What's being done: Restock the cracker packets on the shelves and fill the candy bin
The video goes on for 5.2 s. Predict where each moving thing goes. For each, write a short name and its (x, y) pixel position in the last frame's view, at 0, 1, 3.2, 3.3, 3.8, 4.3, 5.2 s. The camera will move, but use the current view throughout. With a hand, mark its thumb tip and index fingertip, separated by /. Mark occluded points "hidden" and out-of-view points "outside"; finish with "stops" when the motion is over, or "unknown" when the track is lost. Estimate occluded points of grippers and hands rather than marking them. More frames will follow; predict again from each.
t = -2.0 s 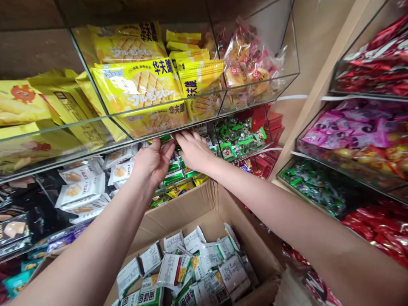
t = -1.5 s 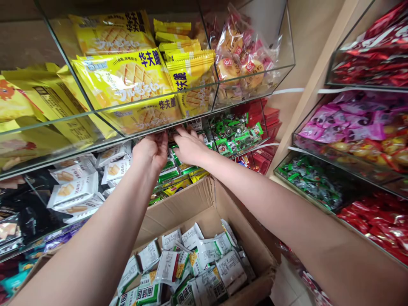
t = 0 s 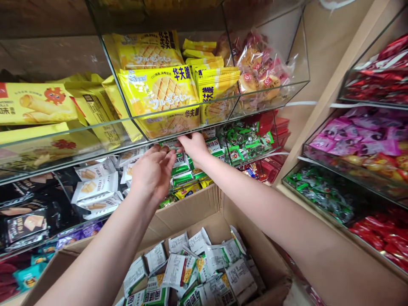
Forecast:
green and white cracker packet: hidden hidden (141, 238) (144, 238) (163, 231) (161, 226) (166, 161)
left hand: (168, 155)/(163, 145) (176, 162)/(176, 154) unknown
right hand: (176, 133)/(175, 135) (195, 146)/(188, 140) (134, 262)/(144, 233) (138, 256)/(149, 231) (164, 227)/(169, 217) (168, 232)/(164, 209) (175, 161)/(169, 151)

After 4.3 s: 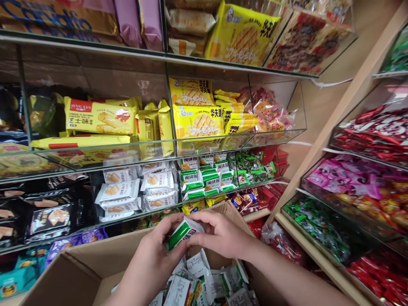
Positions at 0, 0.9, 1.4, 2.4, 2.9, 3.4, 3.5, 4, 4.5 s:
green and white cracker packet: (183, 233) (188, 174) (191, 170) (196, 175) (192, 172) (198, 174) (199, 175) (198, 176) (194, 174)
left hand: (189, 236)/(185, 216) (186, 202)/(189, 189) (187, 201)/(188, 189) (189, 176)/(192, 175) (187, 176)/(189, 171) (193, 177)/(195, 167) (197, 182)/(196, 167) (197, 188)/(196, 166) (187, 177)/(193, 167)
right hand: (192, 239)/(186, 218) (195, 176)/(192, 166) (197, 174)/(197, 165) (209, 181)/(203, 176) (208, 182)/(200, 172) (198, 187)/(199, 166) (198, 186)/(199, 168) (201, 184)/(199, 164) (199, 197)/(196, 180)

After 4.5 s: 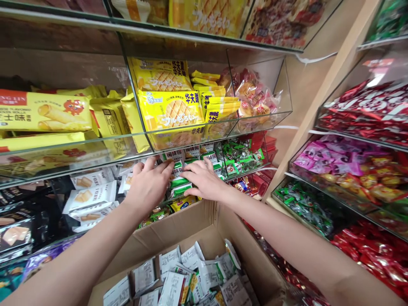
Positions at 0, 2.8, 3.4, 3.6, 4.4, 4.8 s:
green and white cracker packet: hidden (182, 237) (218, 168) (216, 169) (211, 167) (212, 170)
left hand: (168, 174)/(174, 163) (184, 240)/(181, 212) (207, 172)/(210, 165) (204, 169)/(208, 162) (193, 173)/(200, 170) (156, 241)/(172, 231)
right hand: (184, 194)/(179, 177) (198, 238)/(194, 224) (221, 173)/(221, 158) (218, 172)/(216, 162) (218, 173)/(212, 163) (196, 178)/(193, 166)

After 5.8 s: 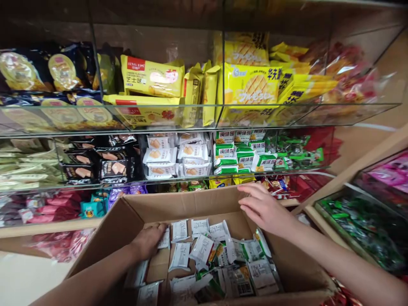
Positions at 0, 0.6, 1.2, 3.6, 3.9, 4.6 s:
green and white cracker packet: hidden (217, 223) (248, 156) (249, 160) stops
green and white cracker packet: hidden hidden hidden (208, 252) (208, 247) (236, 194)
left hand: (169, 238)/(170, 230) (214, 212)/(226, 231) (232, 158)/(232, 155) unknown
right hand: (246, 205)/(241, 205) (225, 224)/(218, 201) (254, 160)/(257, 149) (205, 247)/(195, 242) (219, 257)/(210, 241) (244, 209)/(246, 182)

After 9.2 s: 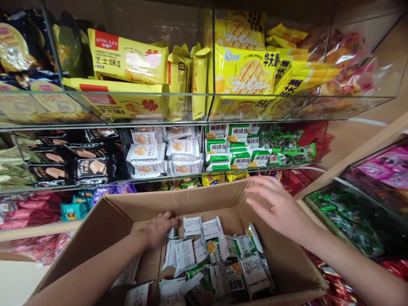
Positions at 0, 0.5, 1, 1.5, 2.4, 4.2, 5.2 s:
green and white cracker packet: hidden (197, 232) (228, 218) (274, 129) (254, 133) (256, 135) hidden
green and white cracker packet: hidden hidden hidden hidden hidden (195, 228) (272, 137)
right hand: (249, 199)/(244, 195) (208, 241)/(200, 206) (236, 227)/(231, 205) (275, 134)/(270, 123) (256, 131)/(251, 134) (201, 217)/(199, 221) (277, 145)/(291, 140)

